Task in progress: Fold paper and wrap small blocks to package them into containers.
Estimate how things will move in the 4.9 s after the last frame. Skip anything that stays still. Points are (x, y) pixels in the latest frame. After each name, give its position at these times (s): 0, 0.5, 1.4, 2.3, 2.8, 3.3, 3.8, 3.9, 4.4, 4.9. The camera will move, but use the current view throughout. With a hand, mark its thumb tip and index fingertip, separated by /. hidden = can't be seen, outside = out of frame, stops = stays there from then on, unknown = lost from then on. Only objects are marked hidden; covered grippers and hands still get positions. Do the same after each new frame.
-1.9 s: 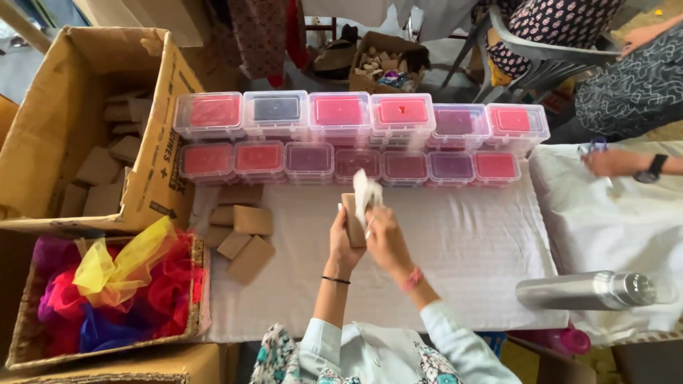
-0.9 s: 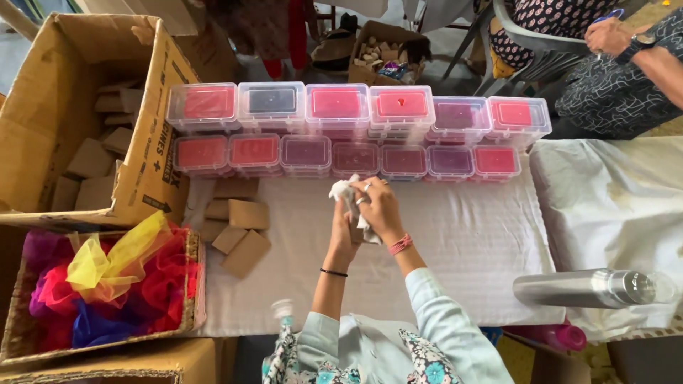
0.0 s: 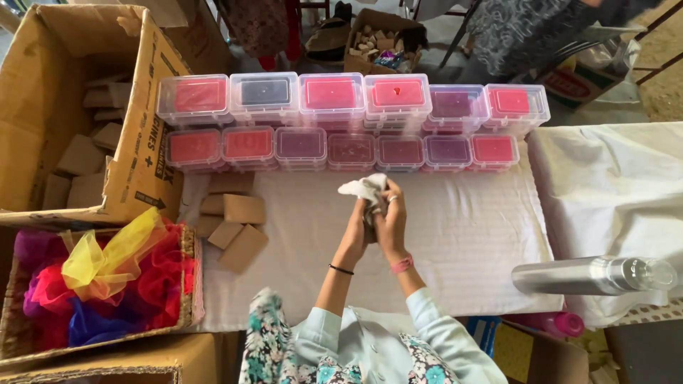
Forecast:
white cloth: (365, 190) (335, 200) (340, 212) (360, 218) (363, 216) (359, 205) (364, 200) (360, 208) (376, 215) (374, 185)
tan rectangular block: (369, 217) (352, 201) (345, 201) (344, 210) (349, 205) (347, 209) (345, 213) (346, 215) (342, 213) (351, 211)
left hand: (359, 197)/(375, 191) (328, 194)/(353, 191) (333, 196)/(352, 193) (328, 194)/(350, 192) (331, 196)/(344, 204) (339, 196)/(356, 191) (339, 200)/(356, 197) (336, 201)/(355, 199) (331, 199)/(354, 192) (332, 186)/(365, 182)
right hand: (380, 206)/(379, 193) (352, 234)/(342, 205) (354, 244)/(345, 218) (362, 229)/(367, 205) (371, 204)/(363, 206) (357, 213)/(360, 191) (367, 216)/(363, 194) (370, 223)/(366, 200) (392, 217)/(387, 203) (362, 209)/(356, 181)

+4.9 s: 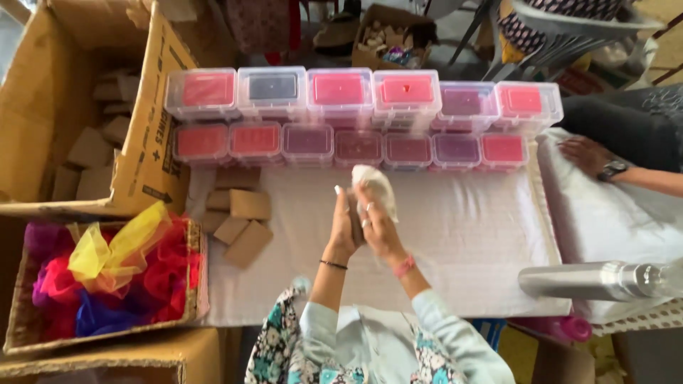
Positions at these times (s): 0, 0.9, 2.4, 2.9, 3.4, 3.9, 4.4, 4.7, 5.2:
white cloth: (377, 190) (375, 197) (384, 214) (373, 258) (440, 264) (453, 257) (470, 241) (388, 214) (355, 207)
tan rectangular block: (354, 215) (365, 225) (374, 240) (364, 223) (424, 240) (436, 241) stops
tan rectangular block: (250, 204) (250, 204) (250, 204) (250, 204) (250, 204) (253, 221) (306, 205) (355, 214) (353, 221)
left hand: (336, 190)/(368, 187) (351, 200)/(365, 206) (373, 220)/(370, 234) (345, 209)/(344, 214) (272, 220)/(231, 210) (263, 223)/(237, 222) (290, 197)/(294, 193) (320, 194)/(348, 177) (333, 199)/(362, 191)
right hand: (365, 213)/(359, 186) (391, 198)/(384, 189) (398, 207)/(389, 219) (384, 247)/(379, 242) (438, 254)/(448, 255) (456, 245)/(462, 243) (482, 242)/(487, 233) (386, 242)/(395, 209) (361, 243)/(354, 216)

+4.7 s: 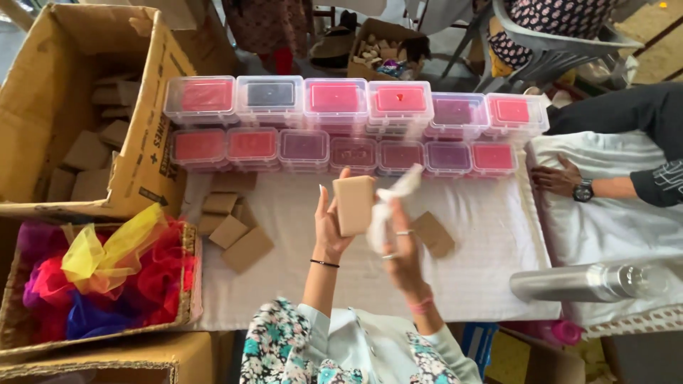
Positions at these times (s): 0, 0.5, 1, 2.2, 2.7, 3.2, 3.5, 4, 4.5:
white cloth: (387, 208) (355, 201) (369, 196) (370, 194) (356, 202) (369, 223) (355, 204) (372, 218) (379, 212)
tan rectangular block: (354, 206) (352, 215) (376, 230) (360, 213) (353, 220) (341, 211) (349, 219) (349, 213) (352, 218)
left hand: (321, 187)/(349, 172) (333, 194)/(363, 187) (364, 201)/(379, 202) (341, 197)/(368, 196) (331, 200)/(359, 193) (320, 196)/(350, 192) (330, 195)/(363, 192) (327, 198)/(359, 193) (335, 198)/(366, 195)
right hand: (386, 236)/(395, 203) (361, 237)/(354, 210) (388, 185)/(385, 186) (380, 210)/(377, 185) (376, 221)/(371, 196) (374, 230)/(373, 211) (366, 225)/(353, 200) (372, 226)/(371, 209) (371, 223)/(369, 201)

